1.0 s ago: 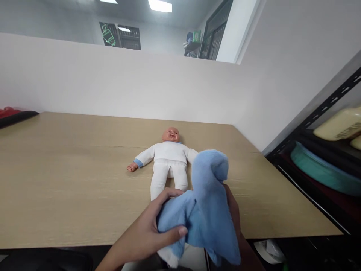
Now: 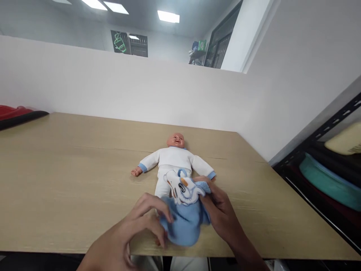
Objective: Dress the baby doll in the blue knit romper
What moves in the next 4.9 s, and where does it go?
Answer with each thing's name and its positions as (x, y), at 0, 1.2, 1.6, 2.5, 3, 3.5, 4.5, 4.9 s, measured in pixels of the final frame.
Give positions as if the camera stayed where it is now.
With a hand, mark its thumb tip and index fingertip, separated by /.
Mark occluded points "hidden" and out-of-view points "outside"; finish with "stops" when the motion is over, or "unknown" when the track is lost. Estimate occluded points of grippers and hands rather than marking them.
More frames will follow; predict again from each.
blue knit romper: (183, 209) (188, 216) (194, 201) (179, 212) (180, 211) (173, 239) (164, 233) (162, 223)
left hand: outside/(162, 243) (166, 232)/(164, 218) (184, 222)/(188, 197) (172, 190)/(180, 181) (167, 196)/(177, 194) (172, 237)/(174, 239) (153, 235)/(158, 220) (156, 223)/(157, 213)
right hand: (196, 191)/(187, 188) (201, 192)/(206, 193) (202, 163)/(203, 167) (182, 221)/(169, 188) (182, 203)/(172, 198) (168, 230)/(163, 216) (175, 242)/(172, 211) (171, 232)/(166, 209)

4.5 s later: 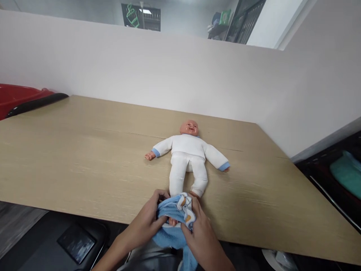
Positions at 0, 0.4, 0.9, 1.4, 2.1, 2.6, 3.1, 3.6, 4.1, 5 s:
blue knit romper: (176, 215) (174, 206) (177, 205) (186, 196) (185, 187) (186, 192) (191, 202) (196, 200) (192, 189) (196, 198)
left hand: (166, 215)/(171, 203) (170, 206)/(170, 196) (169, 202)/(168, 197) (173, 198)/(173, 184) (166, 182)/(169, 171) (173, 186)/(174, 170) (207, 196)/(206, 192) (203, 194)/(207, 189) (198, 189)/(201, 193) (195, 205)/(199, 203)
right hand: (185, 223)/(183, 195) (183, 215)/(178, 193) (184, 214)/(175, 197) (183, 202)/(183, 191) (191, 173)/(188, 170) (205, 177)/(200, 178) (201, 210)/(199, 197) (201, 218)/(194, 193) (205, 184)/(196, 188) (206, 200)/(203, 194)

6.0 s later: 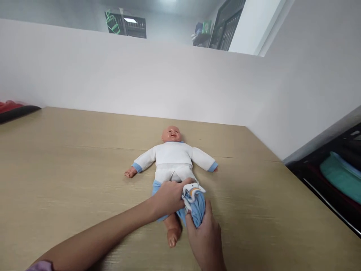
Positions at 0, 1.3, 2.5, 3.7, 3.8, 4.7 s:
blue knit romper: (192, 203) (191, 215) (182, 199) (176, 193) (175, 190) (175, 174)
right hand: (189, 211)/(199, 197) (193, 224)/(191, 216) (200, 203)/(196, 191) (191, 181)/(191, 177) (191, 169)/(190, 171) (190, 157)/(188, 160)

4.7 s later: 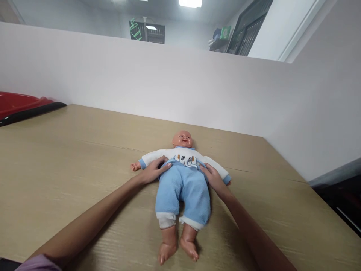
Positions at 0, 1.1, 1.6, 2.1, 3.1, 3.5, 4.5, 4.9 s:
blue knit romper: (183, 183) (184, 180) (185, 180) (188, 192) (187, 189) (181, 187) (184, 193) (178, 193)
baby doll in white onesie: (184, 170) (187, 168) (186, 168) (187, 177) (185, 175) (182, 172) (182, 178) (182, 178)
left hand: (170, 164)/(168, 167) (167, 176)/(167, 175) (167, 178)/(168, 174) (170, 184)/(167, 180) (170, 180)/(175, 171) (165, 172)/(169, 173) unknown
right hand: (200, 167)/(198, 169) (212, 184)/(204, 175) (203, 183)/(200, 176) (204, 183)/(201, 178) (205, 181)/(200, 179) (206, 181)/(202, 175) (209, 176)/(212, 175) (176, 146)/(175, 145)

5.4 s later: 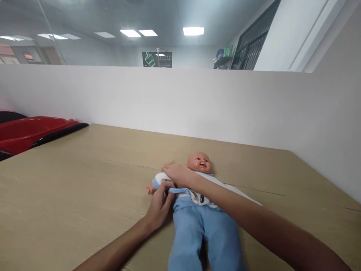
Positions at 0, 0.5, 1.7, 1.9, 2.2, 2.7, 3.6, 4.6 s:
blue knit romper: (202, 222) (198, 224) (193, 219) (190, 217) (191, 217) (195, 224) (197, 230) (192, 223)
baby doll in white onesie: (200, 203) (198, 204) (194, 197) (193, 198) (193, 197) (196, 199) (193, 199) (193, 203)
left hand: (174, 190)/(175, 193) (166, 192)/(163, 196) (172, 199)/(170, 194) (160, 198)/(161, 191) (157, 192)/(154, 185) (156, 188)/(157, 179) (205, 194)/(207, 185) (220, 186)/(217, 187)
right hand: (168, 183)/(165, 179) (182, 183)/(172, 183) (174, 169)/(175, 169) (185, 168)/(184, 167) (191, 172)/(193, 170) (213, 199)/(217, 203) (261, 232)/(255, 214) (222, 207)/(214, 191)

